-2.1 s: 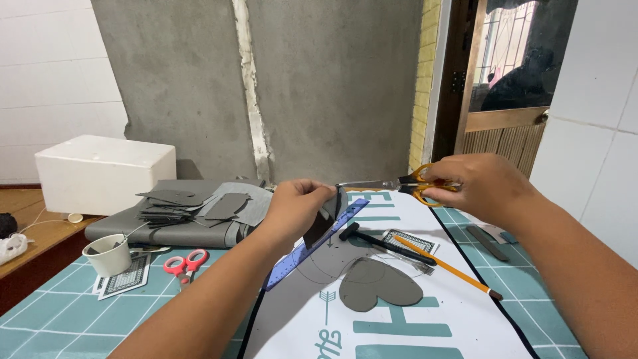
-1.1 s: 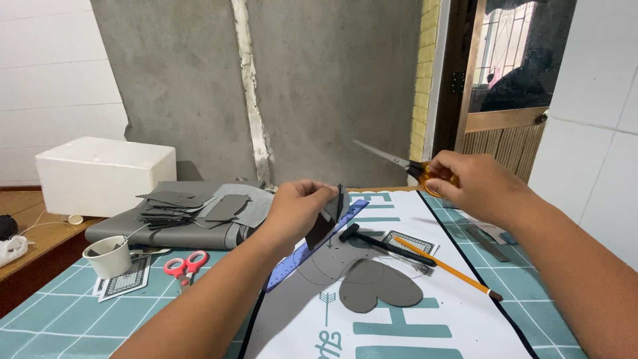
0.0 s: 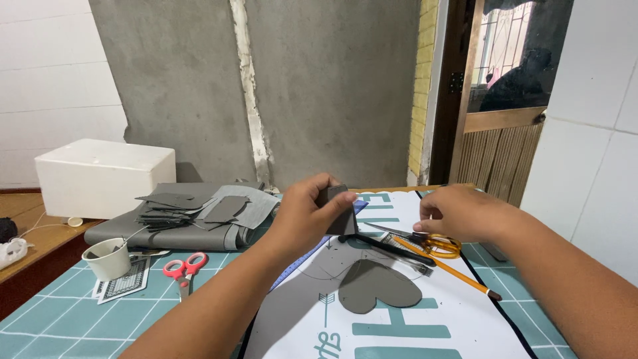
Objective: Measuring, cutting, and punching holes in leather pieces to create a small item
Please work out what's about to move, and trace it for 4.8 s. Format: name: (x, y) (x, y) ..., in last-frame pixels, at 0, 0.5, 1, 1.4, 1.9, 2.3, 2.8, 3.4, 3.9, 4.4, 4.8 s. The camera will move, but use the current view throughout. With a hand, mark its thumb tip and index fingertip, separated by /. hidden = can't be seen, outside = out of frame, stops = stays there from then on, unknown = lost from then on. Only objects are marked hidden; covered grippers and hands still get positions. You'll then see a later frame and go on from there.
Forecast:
rectangular grey leather piece: (339, 211) (326, 202) (360, 198) (355, 177) (334, 167) (275, 147) (239, 145) (357, 184) (389, 154) (380, 171) (365, 252)
thin dark thread: (324, 271) (324, 271) hidden hidden hidden (418, 221) (406, 250) (388, 291) (380, 309) hidden hidden
left hand: (351, 197)/(342, 203) (320, 175)/(328, 185) (355, 190)/(359, 186) (351, 187)/(351, 183) (335, 175)/(335, 169) (278, 156)/(281, 159) (249, 154)/(251, 154) (356, 191)/(368, 182) (371, 208)/(380, 217) (314, 200)/(312, 213) (309, 239)/(305, 246)
right hand: (421, 227)/(428, 228) (397, 225)/(401, 225) (371, 201)/(375, 216) (356, 216)/(363, 222) (377, 201)/(371, 214) (413, 173)/(404, 184) (415, 183)/(403, 206) (382, 191)/(380, 191) (406, 167)/(408, 173) (403, 182)/(402, 190) (383, 260)/(392, 267)

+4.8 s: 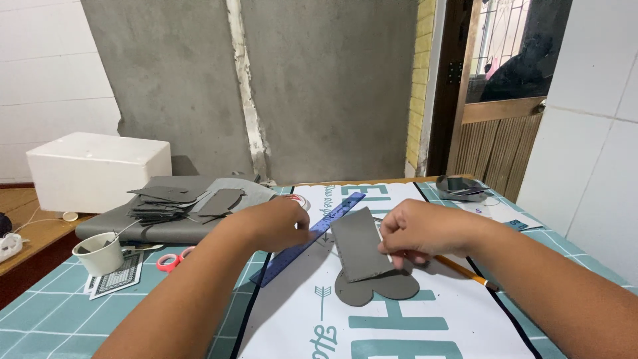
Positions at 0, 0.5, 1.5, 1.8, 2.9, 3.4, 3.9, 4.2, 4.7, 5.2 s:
rectangular grey leather piece: (361, 244) (360, 250) (368, 258) (371, 253) (369, 255) (366, 254) (359, 249) (360, 251) (362, 256) (362, 260)
left hand: (304, 232)/(300, 239) (308, 231)/(313, 215) (358, 280)/(361, 270) (362, 273)/(364, 266) (360, 274)/(359, 269) (356, 273)/(363, 269) (350, 266)/(365, 262) (350, 263)/(367, 261) (351, 266)/(368, 263) (351, 270)/(368, 267)
right hand: (379, 253)/(389, 260) (378, 260)/(389, 268) (381, 264)/(396, 266) (394, 253)/(407, 259) (407, 213)/(415, 224) (380, 245)/(384, 251) (384, 259)/(382, 256) (387, 270)/(385, 269) (384, 271)/(385, 274) (385, 277)/(384, 279)

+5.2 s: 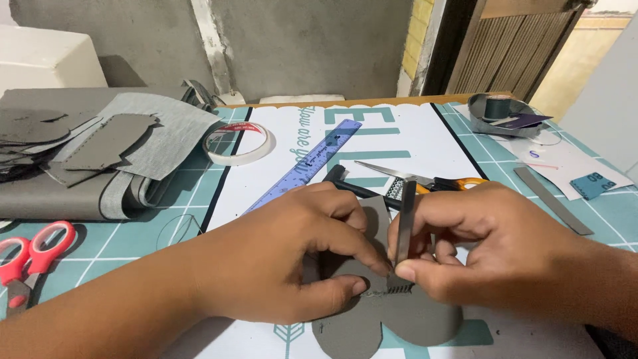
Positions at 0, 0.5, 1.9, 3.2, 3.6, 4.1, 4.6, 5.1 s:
rectangular grey leather piece: (371, 246) (372, 247) (373, 246) (370, 251) (364, 281) stops
metal pronged leather punch: (404, 236) (405, 238) (404, 234) (404, 236) (407, 233) (405, 254) (412, 262) (406, 259)
small black hammer: (371, 193) (371, 193) (371, 193) (371, 193) (371, 193) (371, 193) (434, 239) (532, 192)
left hand: (357, 288)/(389, 279) (360, 292)/(391, 280) (359, 291)/(387, 281) (363, 281)/(388, 265) (425, 230)/(393, 238) (409, 255)/(395, 259) (413, 265)/(402, 266) (420, 258)/(386, 279)
right hand: (407, 272)/(403, 272) (406, 273)/(402, 275) (407, 269)/(411, 276) (405, 275)/(418, 283) (407, 268)/(405, 275) (502, 257)/(504, 250) (451, 222)/(450, 221) (596, 195)/(573, 205)

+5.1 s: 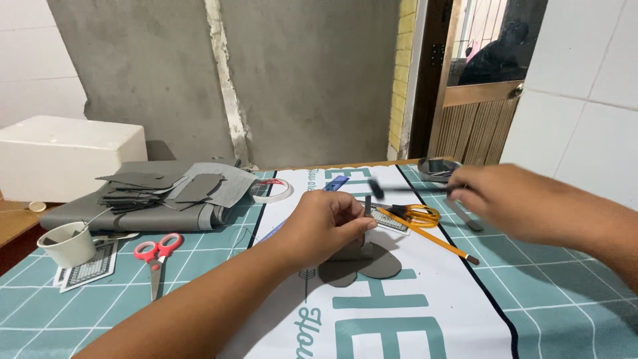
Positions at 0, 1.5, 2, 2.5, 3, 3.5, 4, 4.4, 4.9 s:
small black hammer: (419, 189) (424, 185) (426, 184) (425, 174) (423, 163) (424, 158) (424, 178) (455, 137) (451, 140)
right hand: (454, 193)/(454, 203) (476, 204)/(462, 222) (482, 192)/(464, 199) (479, 182)/(462, 208) (479, 183)/(459, 189) (483, 174)/(469, 187) (485, 183)/(465, 202) (491, 170)/(478, 180) (506, 171)/(481, 189)

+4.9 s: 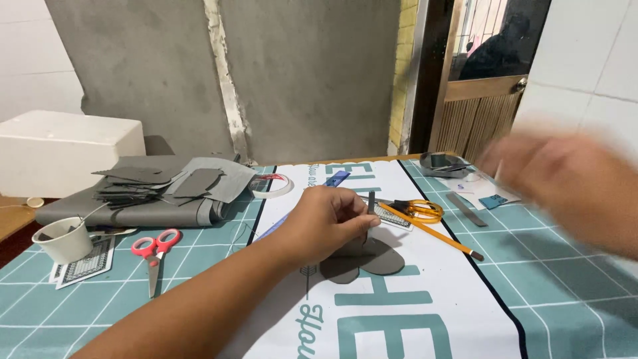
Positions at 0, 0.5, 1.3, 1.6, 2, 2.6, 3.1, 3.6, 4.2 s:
small black hammer: (459, 135) (437, 165) (428, 178) (451, 118) (434, 164) (444, 139) (438, 152) (438, 150) (542, 64)
right hand: (518, 168)/(490, 188) (497, 181)/(485, 200) (480, 198)/(474, 225) (533, 152)/(494, 157) (493, 179)/(474, 196) (520, 169)/(491, 189) (502, 170)/(486, 201) (508, 167)/(483, 201) (545, 108)/(524, 128)

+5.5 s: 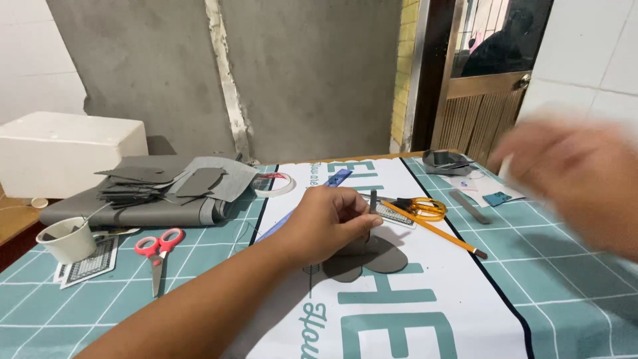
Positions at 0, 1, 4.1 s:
small black hammer: (469, 120) (439, 159) (556, 62)
right hand: (511, 162)/(494, 166) (500, 181)/(483, 197) (579, 111)/(552, 128)

